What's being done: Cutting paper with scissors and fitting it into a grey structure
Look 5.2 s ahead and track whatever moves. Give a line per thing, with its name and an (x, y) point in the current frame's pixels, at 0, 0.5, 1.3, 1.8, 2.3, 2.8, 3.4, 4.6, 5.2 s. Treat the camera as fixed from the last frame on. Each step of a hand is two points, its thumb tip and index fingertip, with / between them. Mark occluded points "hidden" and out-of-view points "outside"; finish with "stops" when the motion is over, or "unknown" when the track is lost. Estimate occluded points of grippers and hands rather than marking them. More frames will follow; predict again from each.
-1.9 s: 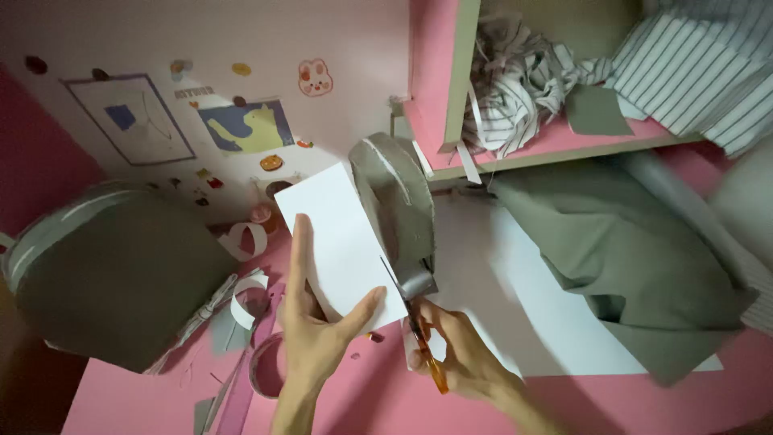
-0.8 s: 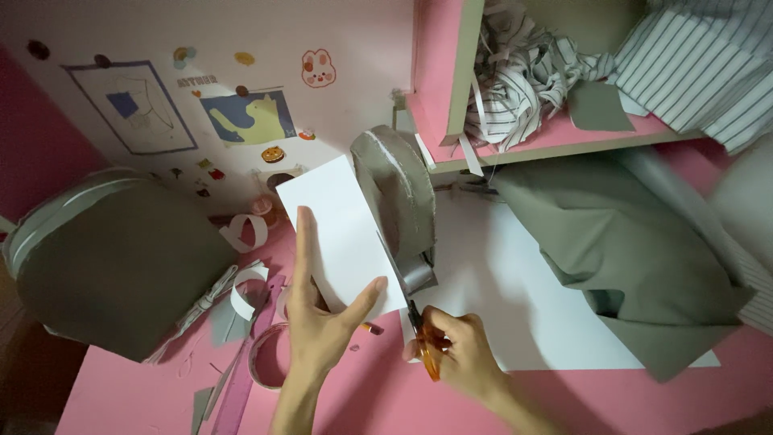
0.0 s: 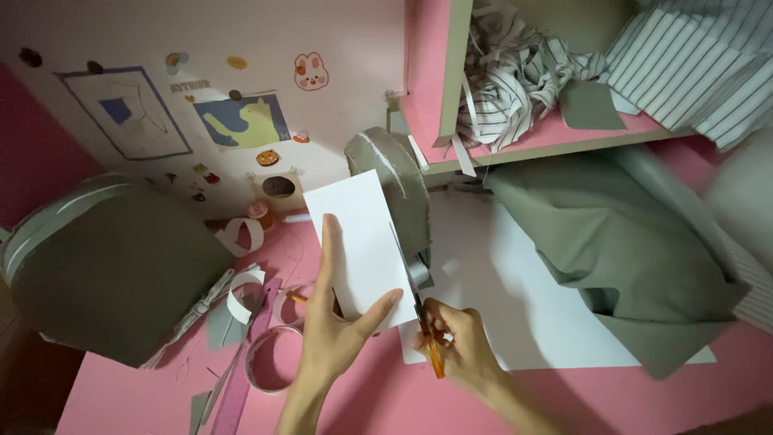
white paper rectangle backed with grey-green fabric: (361, 253) (384, 263) (396, 270) (409, 279) (416, 283) (416, 283) (424, 289) (355, 259) (410, 316)
orange-handled scissors: (419, 308) (434, 308) (438, 297) (445, 289) (454, 284) (452, 281) (460, 274) (473, 259) (531, 243)
left hand: (397, 294)/(326, 220) (413, 306)/(351, 227) (427, 314)/(366, 229) (436, 324)/(380, 234) (444, 333)/(390, 238) (444, 332)/(390, 237) (450, 340)/(400, 241) (353, 267)/(358, 262) (262, 263)/(377, 268)
right hand: (421, 335)/(428, 338) (425, 327)/(436, 334) (424, 309)/(437, 329) (433, 303)/(440, 318) (442, 297)/(460, 317) (440, 296)/(471, 322) (448, 290)/(465, 316) (439, 289)/(439, 286) (477, 277)/(504, 266)

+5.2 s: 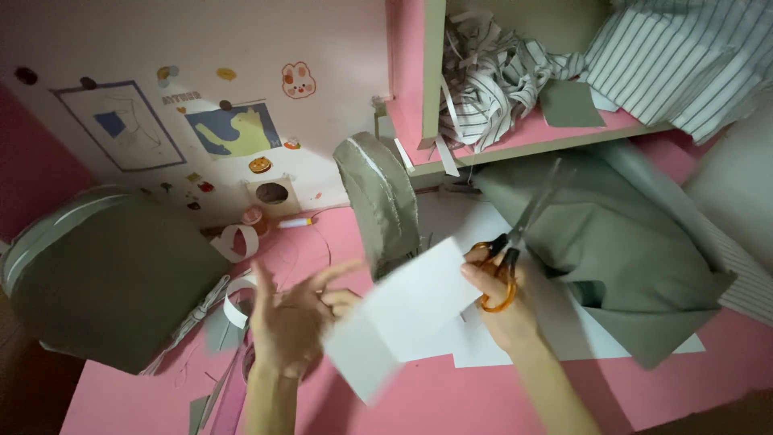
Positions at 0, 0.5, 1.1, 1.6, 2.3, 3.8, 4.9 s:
white paper rectangle backed with grey-green fabric: (401, 314) (442, 334) (348, 289) (325, 285) (327, 286) (346, 289) (355, 295)
orange-handled scissors: (516, 239) (490, 254) (406, 305) (393, 327) (393, 326) (402, 318) (407, 314)
left hand: (252, 266)/(365, 267) (414, 308)/(417, 308) (309, 266)/(307, 260) (319, 267)/(284, 270) (321, 266)/(299, 265) (364, 276)/(324, 266) (372, 280)/(334, 270)
right hand: (465, 274)/(491, 262) (444, 277)/(450, 273) (400, 326)/(389, 331) (397, 356)/(404, 362) (394, 357)/(419, 365) (396, 336)/(403, 366) (392, 328)/(421, 354)

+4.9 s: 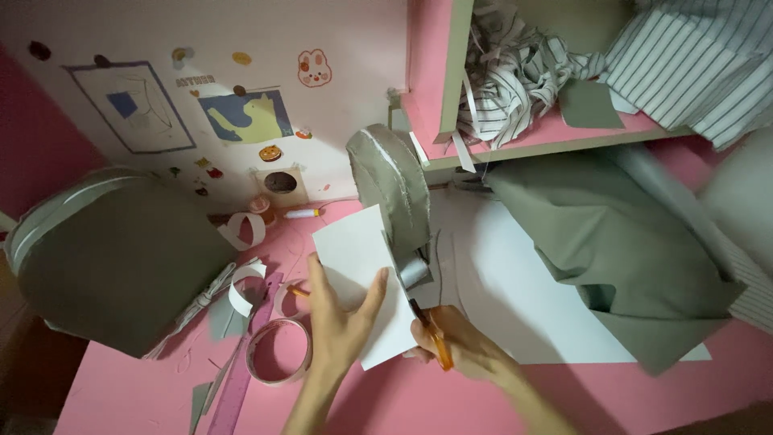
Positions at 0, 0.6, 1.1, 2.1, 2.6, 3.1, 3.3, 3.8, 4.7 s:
white paper rectangle backed with grey-green fabric: (365, 286) (359, 283) (358, 283) (375, 289) (369, 288) (379, 293) (396, 301) (411, 304) (363, 270)
orange-handled scissors: (417, 308) (415, 313) (412, 311) (424, 305) (419, 305) (425, 301) (435, 297) (446, 291) (474, 259)
left hand: (383, 272)/(345, 261) (377, 268)/(335, 256) (376, 266)/(334, 246) (394, 274)/(360, 258) (389, 273)/(354, 255) (402, 280)/(363, 256) (418, 289)/(381, 253) (432, 298)/(399, 271) (373, 267)/(336, 236)
right hand: (401, 321)/(428, 349) (405, 336)/(420, 350) (418, 343)/(424, 354) (414, 317)/(439, 351) (405, 320)/(430, 343) (425, 328)/(439, 340) (427, 306)/(450, 327) (439, 302)/(460, 324) (443, 278)/(429, 299)

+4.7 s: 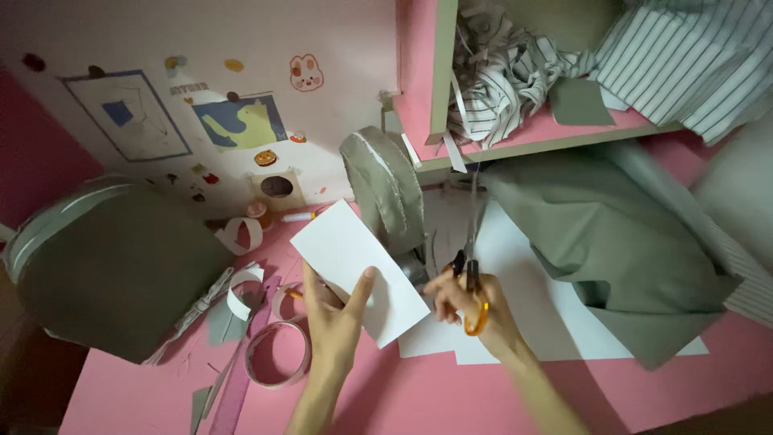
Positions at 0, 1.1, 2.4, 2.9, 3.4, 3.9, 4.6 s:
white paper rectangle backed with grey-green fabric: (360, 273) (338, 242) (376, 298) (364, 292) stops
orange-handled scissors: (470, 260) (430, 296) (431, 300) (420, 314) (416, 315) stops
left hand: (370, 270)/(333, 241) (357, 267)/(352, 264) (368, 272)/(359, 247) (383, 277)/(350, 248) (381, 276)/(344, 245) stops
right hand: (439, 280)/(426, 300) (402, 321)/(397, 346) (443, 345)/(457, 340) (425, 343)/(435, 361) (402, 331)/(428, 359) (405, 339)/(432, 352) (417, 340)/(424, 355)

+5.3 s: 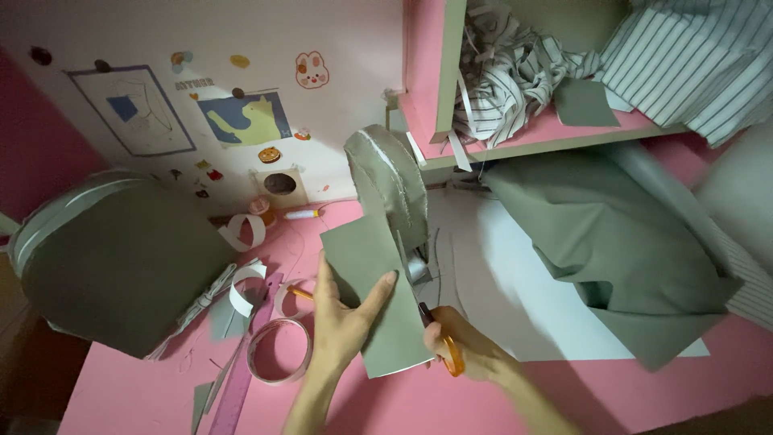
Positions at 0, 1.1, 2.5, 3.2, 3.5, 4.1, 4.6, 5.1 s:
white paper rectangle backed with grey-green fabric: (377, 294) (384, 297) (368, 299) (379, 303) (390, 309) (382, 314) (389, 321) (395, 325)
left hand: (392, 275)/(357, 241) (398, 278)/(362, 244) (382, 268)/(362, 261) (392, 274)/(371, 264) (403, 280)/(387, 269) (391, 277)/(385, 275) (400, 281)/(393, 284) (408, 288)/(403, 289)
right hand: (430, 337)/(434, 347) (412, 313)/(443, 336) (401, 333)/(438, 342) (400, 320)/(439, 344) (418, 313)/(443, 341) (415, 324)/(432, 356) (415, 321)/(436, 334) (414, 311)/(447, 333)

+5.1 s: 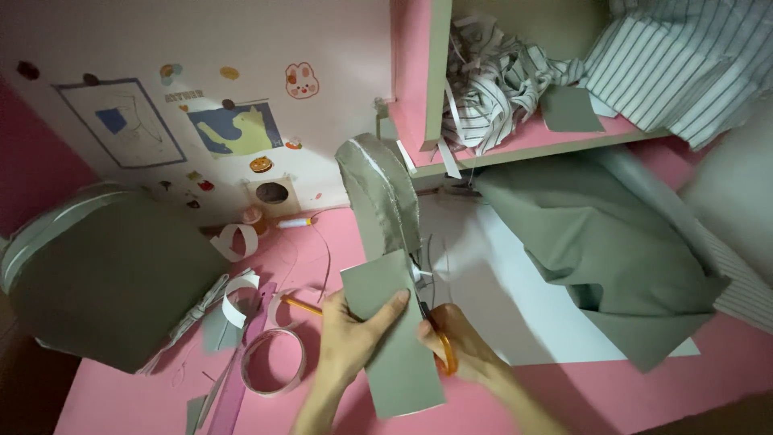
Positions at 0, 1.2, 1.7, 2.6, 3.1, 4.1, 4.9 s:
white paper rectangle backed with grey-green fabric: (391, 332) (388, 335) (394, 336) (389, 327) (368, 289) (345, 422) (350, 423)
orange-handled scissors: (425, 312) (422, 307) (427, 308) (425, 304) (515, 245) (546, 327) (546, 327)
left hand: (404, 295)/(399, 296) (398, 292)/(391, 292) (406, 296)/(400, 302) (399, 293)/(395, 294) (369, 286)/(370, 261) outside/(382, 414) outside/(386, 425)
right hand: (410, 318)/(443, 339) (405, 316)/(440, 340) (417, 317)/(444, 335) (413, 318)/(443, 340) (500, 255)/(447, 282) (404, 302)/(453, 281) (461, 291)/(470, 295)

